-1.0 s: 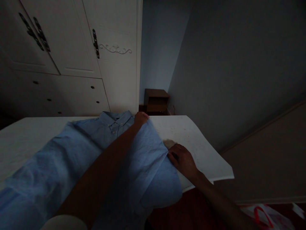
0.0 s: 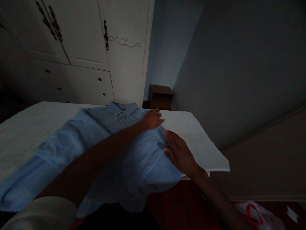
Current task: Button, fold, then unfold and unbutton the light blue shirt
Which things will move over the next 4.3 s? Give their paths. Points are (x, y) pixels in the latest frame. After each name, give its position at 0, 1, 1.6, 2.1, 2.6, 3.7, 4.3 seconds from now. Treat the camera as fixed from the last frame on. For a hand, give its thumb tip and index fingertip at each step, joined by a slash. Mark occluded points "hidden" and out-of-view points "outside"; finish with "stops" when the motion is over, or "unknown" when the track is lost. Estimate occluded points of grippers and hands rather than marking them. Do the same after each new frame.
left hand: (163, 119)/(160, 116) (130, 126)/(126, 117) (92, 130)/(91, 121) (94, 129)/(93, 118) (98, 113)/(99, 109) (104, 114)/(103, 109) (82, 150)/(87, 140)
right hand: (165, 149)/(165, 134) (159, 156)/(158, 141) (132, 128)/(139, 119) (135, 122)/(141, 116) (133, 117)/(138, 114) (137, 114)/(143, 109) (139, 115)/(142, 111)

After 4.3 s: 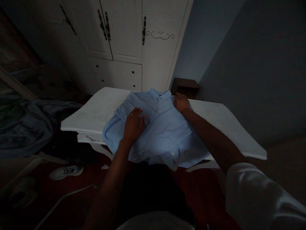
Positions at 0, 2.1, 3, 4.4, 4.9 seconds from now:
light blue button-up shirt: (155, 129) (155, 129) (155, 129) (157, 144) (156, 148)
left hand: (144, 115)/(143, 110) (120, 168)/(115, 170) (121, 183)/(112, 169) (118, 181)/(122, 174) (115, 191)/(133, 169)
right hand: (173, 99)/(175, 97) (196, 167)/(192, 163) (189, 168)/(194, 160) (202, 180)/(196, 178) (200, 167)/(194, 167)

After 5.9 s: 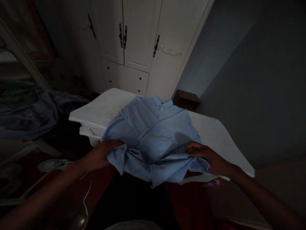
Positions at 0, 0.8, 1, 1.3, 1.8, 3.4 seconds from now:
light blue button-up shirt: (154, 139) (152, 146) (153, 143) (156, 137) (158, 127) (156, 127)
left hand: (120, 154)/(127, 148) (107, 166)/(113, 159) (110, 154)/(117, 146) (120, 131)/(124, 126) (143, 93)/(142, 90) (134, 94)/(130, 95)
right hand: (191, 166)/(187, 163) (193, 188)/(182, 181) (201, 178)/(187, 160) (199, 149)/(188, 139) (190, 115)/(189, 113) (188, 112)/(189, 113)

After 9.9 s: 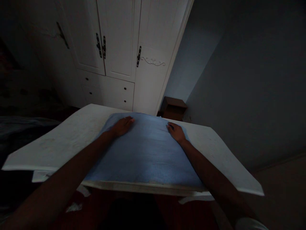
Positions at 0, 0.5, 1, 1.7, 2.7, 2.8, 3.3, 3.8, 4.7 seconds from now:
light blue button-up shirt: (144, 149) (144, 149) (144, 149) (144, 151) (156, 147) (156, 147) (160, 150) (169, 143) (173, 148)
left hand: (134, 120)/(135, 121) (109, 109)/(113, 114) (51, 174)/(56, 167) (72, 178)/(74, 171) (129, 155)/(135, 144) (132, 158)/(139, 148) (145, 160)/(152, 150) (196, 160)/(202, 154) (210, 184)/(211, 179)
right hand: (167, 126)/(166, 124) (170, 128)/(169, 125) (165, 130)/(163, 126) (107, 140)/(104, 137) (110, 126)/(118, 118) (115, 126)/(121, 117) (131, 112)/(134, 113) (171, 111)/(172, 111) (186, 132)/(186, 133)

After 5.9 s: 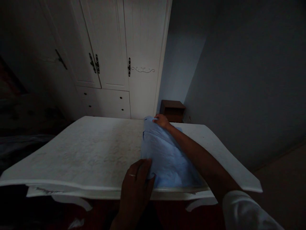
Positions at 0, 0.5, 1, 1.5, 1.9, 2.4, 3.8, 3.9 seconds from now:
left hand: (150, 173)/(151, 160) (141, 181)/(150, 174) (161, 160)/(160, 146) (165, 176)/(167, 159) (166, 175)/(166, 159) (166, 174)/(168, 160) (193, 207)/(194, 175) (193, 209)/(195, 176)
right hand: (153, 121)/(154, 119) (156, 121)/(156, 121) (145, 119)/(147, 117) (145, 117)/(147, 118) (147, 126)/(148, 120) (150, 123)/(155, 115) (172, 131)/(176, 132) (173, 131)/(177, 131)

